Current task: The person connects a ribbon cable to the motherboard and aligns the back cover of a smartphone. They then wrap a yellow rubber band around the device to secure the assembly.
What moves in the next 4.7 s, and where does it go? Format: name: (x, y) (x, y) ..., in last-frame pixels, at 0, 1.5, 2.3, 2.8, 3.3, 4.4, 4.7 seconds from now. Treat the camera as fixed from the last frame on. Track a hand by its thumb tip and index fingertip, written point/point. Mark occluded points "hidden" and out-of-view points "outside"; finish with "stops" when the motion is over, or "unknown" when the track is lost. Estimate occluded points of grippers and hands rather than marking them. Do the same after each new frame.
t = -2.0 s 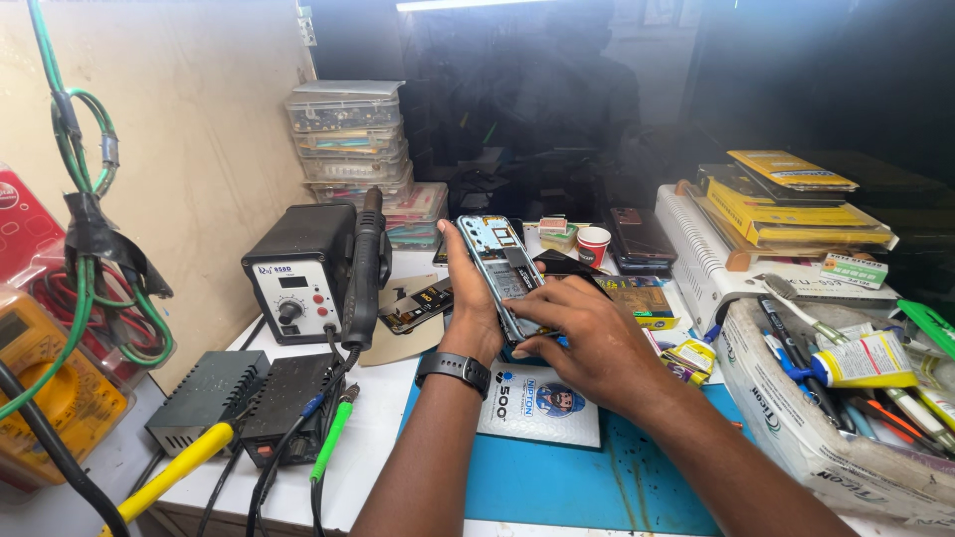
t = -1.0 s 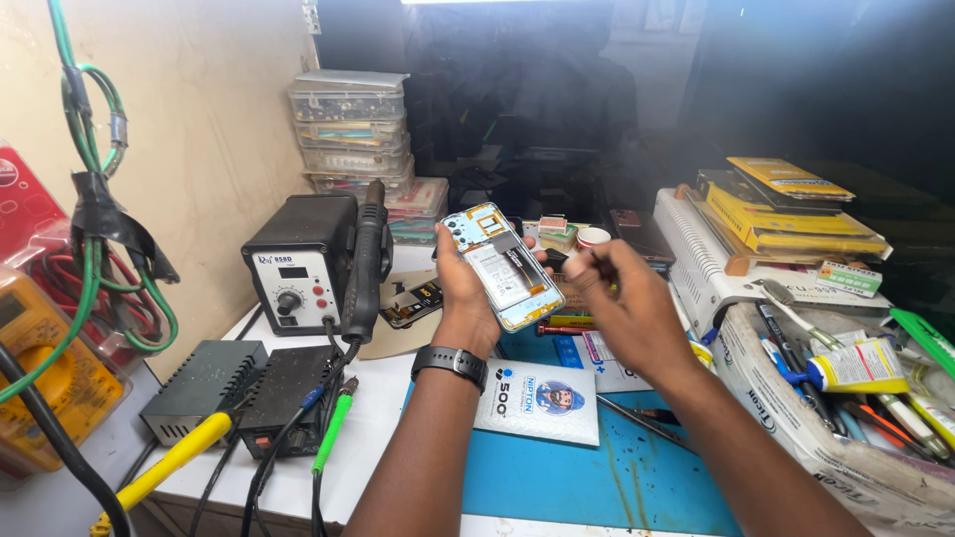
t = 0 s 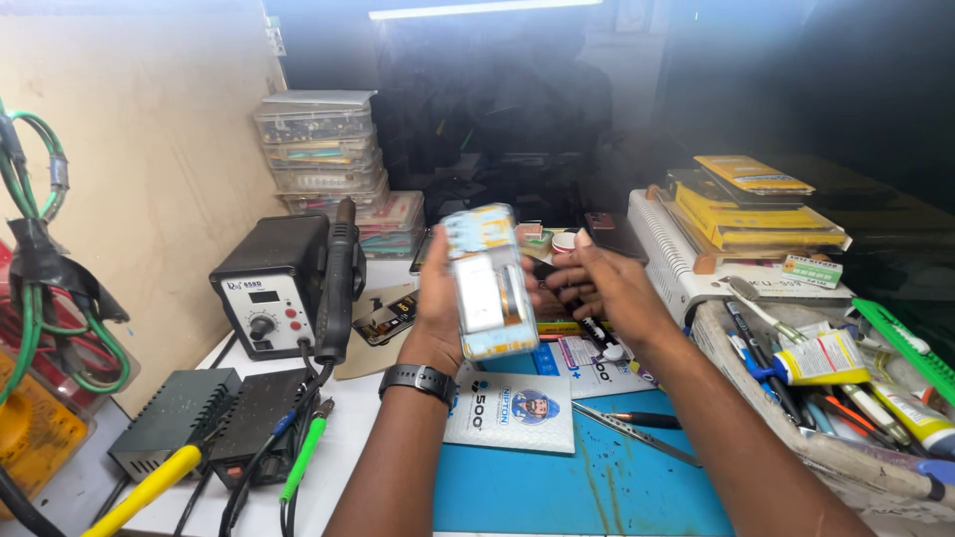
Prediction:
light blue smartphone with exposed back: (489, 283) (538, 325) (470, 285) (480, 277) (531, 237) (508, 275) (510, 278)
left hand: (438, 224)/(518, 230) (520, 239)/(594, 293) (404, 263)/(470, 248) (423, 251)/(492, 248) (465, 219)/(494, 226) (494, 236)/(492, 228) (499, 237)/(496, 228)
right hand: (585, 238)/(556, 267) (594, 235)/(565, 265) (510, 342)/(518, 248) (516, 315)/(474, 285) (543, 267)/(548, 234) (527, 287)/(530, 280) (527, 285)/(540, 266)

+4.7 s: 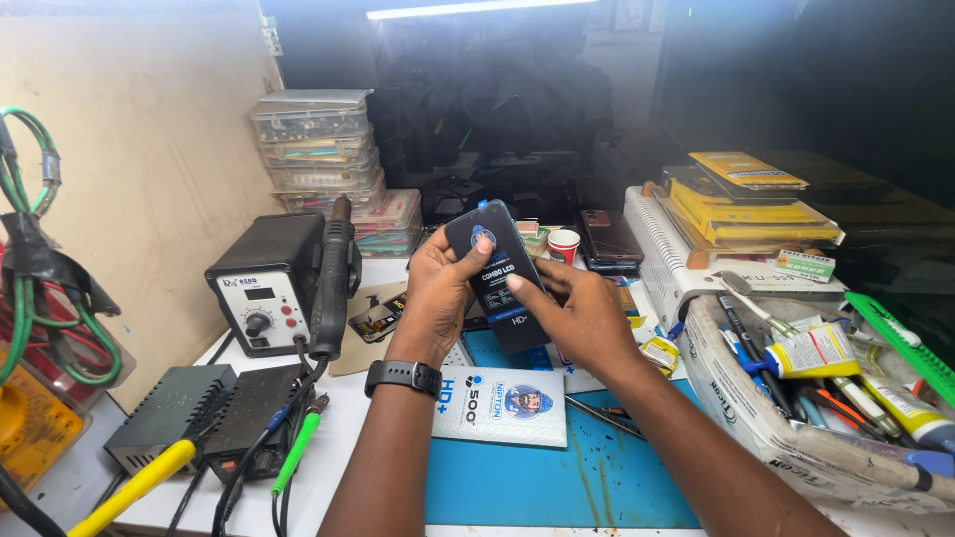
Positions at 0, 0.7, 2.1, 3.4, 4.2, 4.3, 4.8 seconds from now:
light blue smartphone with exposed back: (501, 277) (523, 297) (479, 252) (544, 281) (539, 263) stops
left hand: (489, 237)/(487, 228) (526, 258)/(521, 243) (445, 222)/(445, 210) (528, 283)/(532, 269) (522, 264)/(524, 253) stops
right hand: (517, 284)/(531, 265) (537, 262)/(532, 244) (500, 303)/(532, 259) (549, 302)/(554, 280) (555, 257)/(574, 208) (563, 254)/(568, 225) (556, 261)/(553, 247)

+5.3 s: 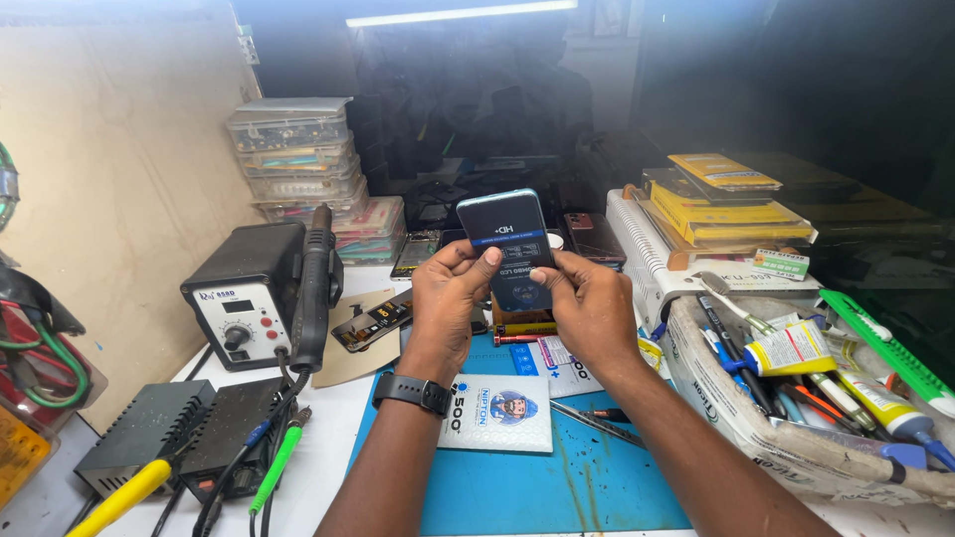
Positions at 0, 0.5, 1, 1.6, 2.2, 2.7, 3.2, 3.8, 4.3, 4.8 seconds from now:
light blue smartphone with exposed back: (512, 251) (480, 238) (503, 260) (527, 273) (487, 241) (482, 243) (519, 245) (531, 252) (534, 274) (505, 241)
left hand: (498, 252)/(497, 246) (462, 238)/(469, 232) (484, 250)/(492, 251) (507, 260)/(516, 262) (462, 244)/(478, 239) (466, 247)/(482, 250) (497, 248)/(506, 255) (515, 269)/(481, 207) (504, 266)/(520, 252) (498, 250)/(499, 245)
right hand: (541, 279)/(537, 268) (532, 283)/(531, 263) (523, 268)/(550, 218) (538, 255)/(559, 219) (507, 280)/(520, 262) (526, 271)/(526, 272) (529, 265)/(538, 244) (537, 271)/(544, 254) (538, 286)/(535, 259) (524, 272)/(533, 253)

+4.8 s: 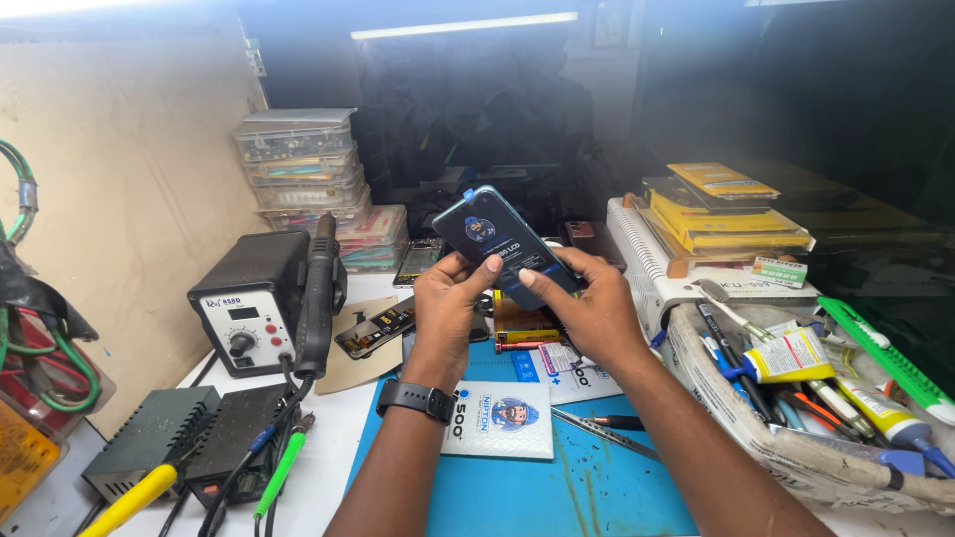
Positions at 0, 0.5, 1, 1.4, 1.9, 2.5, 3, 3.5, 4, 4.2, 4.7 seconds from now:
light blue smartphone with exposed back: (506, 249) (471, 280) (471, 291) stops
left hand: (499, 258)/(500, 253) (380, 242)/(477, 234) (392, 237)/(493, 251) (404, 235)/(497, 255) (402, 236)/(496, 255) (400, 236)/(493, 254) (404, 239)/(494, 262) (404, 237)/(493, 263) (404, 235)/(494, 255) stops
right hand: (525, 280)/(533, 261) (494, 302)/(489, 310) (494, 310)/(493, 328) (494, 320)/(491, 331) (491, 321)/(494, 337) stops

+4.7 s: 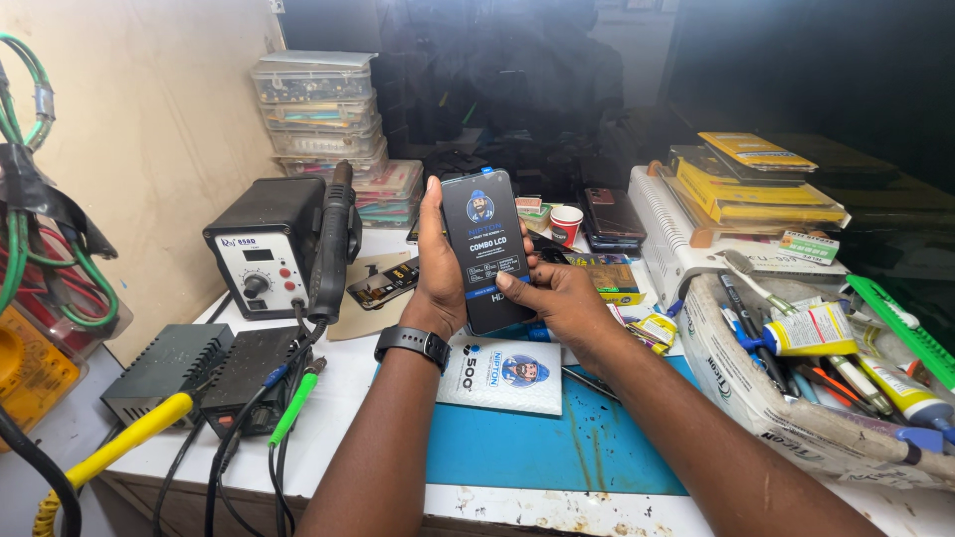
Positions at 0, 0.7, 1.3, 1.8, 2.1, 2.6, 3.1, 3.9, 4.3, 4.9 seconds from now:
light blue smartphone with exposed back: (488, 251) (489, 251) (490, 250) (490, 248) (513, 236) (499, 252) (552, 279) stops
left hand: (423, 181)/(516, 209) (424, 182)/(517, 208) (427, 182)/(518, 207) (424, 183)/(513, 209) (493, 197)/(496, 218) (500, 251)/(527, 216) (556, 285)/(586, 293) stops
right hand: (500, 280)/(500, 295) (500, 281)/(499, 294) (502, 282)/(504, 297) (504, 274)/(501, 286) (530, 266)/(535, 251) (563, 221)/(570, 190) (551, 236)/(570, 221) stops

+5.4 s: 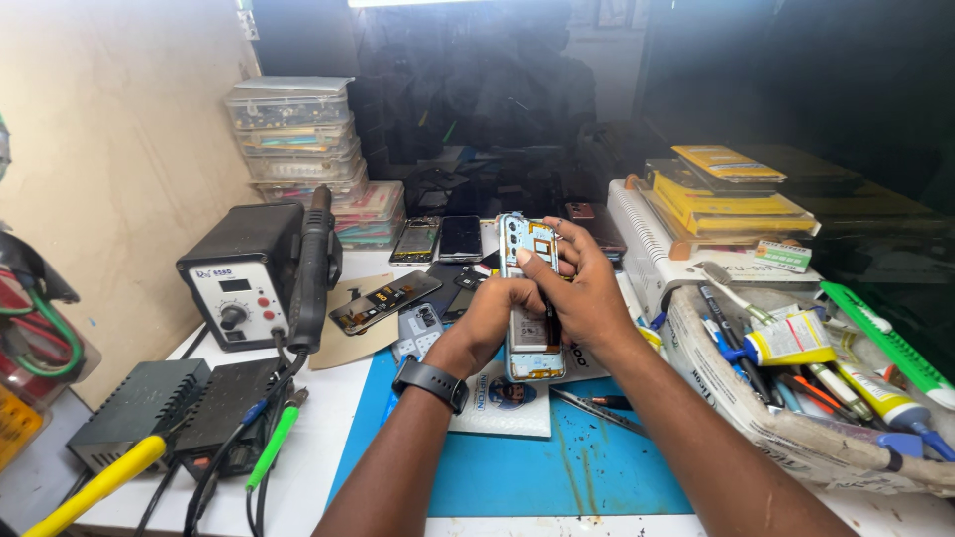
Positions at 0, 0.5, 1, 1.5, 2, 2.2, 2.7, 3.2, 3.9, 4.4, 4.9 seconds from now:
light blue smartphone with exposed back: (531, 297) (455, 271) (485, 249) (488, 244) (490, 248) (490, 249) (489, 248) (489, 249) (490, 249) (490, 248) (510, 242)
left hand: (532, 305)/(564, 306) (472, 263)/(465, 244) (492, 232)/(472, 243) (518, 241)/(468, 225) (526, 245)/(467, 218) (525, 246)/(470, 218) (524, 246)/(467, 217) (524, 246)/(469, 216) (525, 243)/(470, 219) (523, 244)/(470, 217) (485, 235)/(478, 210)
right hand: (523, 255)/(544, 218) (510, 294)/(506, 248) (501, 282)/(515, 269) (515, 287)/(521, 273) (515, 286)/(521, 286) (516, 288)/(522, 285) (516, 288)/(522, 286) (516, 287)/(522, 289) (516, 287)/(522, 288) (515, 287)/(522, 287) (523, 276)/(517, 279)

